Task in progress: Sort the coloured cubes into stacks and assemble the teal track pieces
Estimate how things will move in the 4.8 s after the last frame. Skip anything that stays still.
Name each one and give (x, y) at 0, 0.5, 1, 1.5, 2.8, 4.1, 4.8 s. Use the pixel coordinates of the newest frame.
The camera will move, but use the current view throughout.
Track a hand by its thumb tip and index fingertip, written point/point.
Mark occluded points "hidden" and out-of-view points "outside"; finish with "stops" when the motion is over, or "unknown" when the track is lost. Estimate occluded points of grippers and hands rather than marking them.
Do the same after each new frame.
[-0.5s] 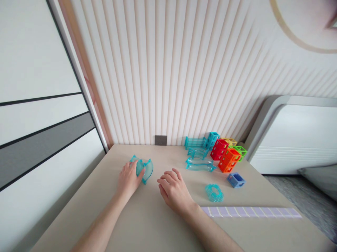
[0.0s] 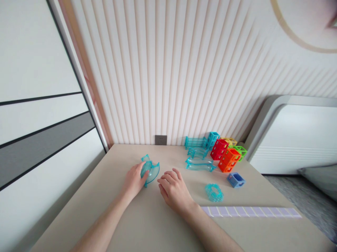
translucent teal curved track half: (146, 166) (149, 165) (150, 167) (148, 163) (152, 165) (147, 166) (150, 172)
translucent teal curved track half: (153, 174) (153, 179) (156, 183) (159, 171) (173, 172) (170, 172) (170, 168)
left hand: (146, 170)/(145, 163) (148, 170)/(148, 165) (149, 171)/(150, 166) (148, 168)/(148, 161) (151, 169)/(153, 162) (154, 169)/(151, 167) (156, 169)/(157, 168)
right hand: (161, 184)/(157, 183) (161, 187)/(155, 179) (162, 187)/(157, 186) (166, 176)/(163, 175) (174, 165)/(171, 166) (173, 165)/(171, 167) (177, 166)/(174, 167)

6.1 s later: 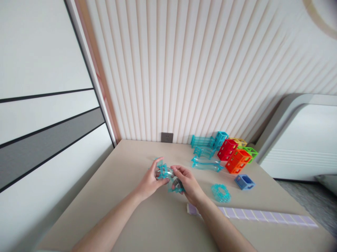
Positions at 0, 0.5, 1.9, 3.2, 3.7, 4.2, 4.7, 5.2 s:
translucent teal curved track half: (162, 170) (160, 169) (166, 165) (167, 164) (169, 162) stops
translucent teal curved track half: (174, 178) (173, 180) (168, 162) (168, 161) (170, 159) stops
left hand: (169, 178)/(164, 161) (169, 178)/(167, 166) (163, 167)/(158, 157) stops
right hand: (173, 167)/(170, 169) (173, 167)/(169, 171) (173, 170)/(176, 163) (174, 169)/(178, 160) (176, 167)/(182, 156) (176, 167)/(181, 157) (176, 167)/(180, 159) (176, 167)/(180, 160)

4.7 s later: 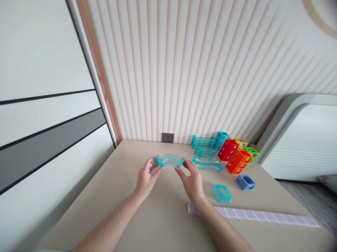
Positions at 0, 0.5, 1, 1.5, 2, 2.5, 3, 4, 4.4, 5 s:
translucent teal curved track half: (170, 162) (170, 162) (157, 169) (165, 174) (166, 177) (168, 173) stops
translucent teal curved track half: (171, 159) (171, 159) (175, 157) (174, 157) (174, 158) (172, 160) (169, 165) stops
left hand: (162, 167)/(157, 159) (162, 168)/(158, 159) (149, 165)/(152, 163) (155, 169)/(158, 159) (158, 173)/(161, 163) (162, 176)/(159, 170) (162, 171)/(159, 161) (160, 177)/(159, 163) stops
right hand: (177, 167)/(181, 160) (177, 167)/(181, 161) (181, 163)/(185, 159) (181, 164)/(184, 160) (180, 164)/(184, 160) (178, 166)/(181, 163) (175, 170)/(177, 167) (175, 177)/(180, 169) (176, 177)/(180, 167) (175, 173)/(180, 164)

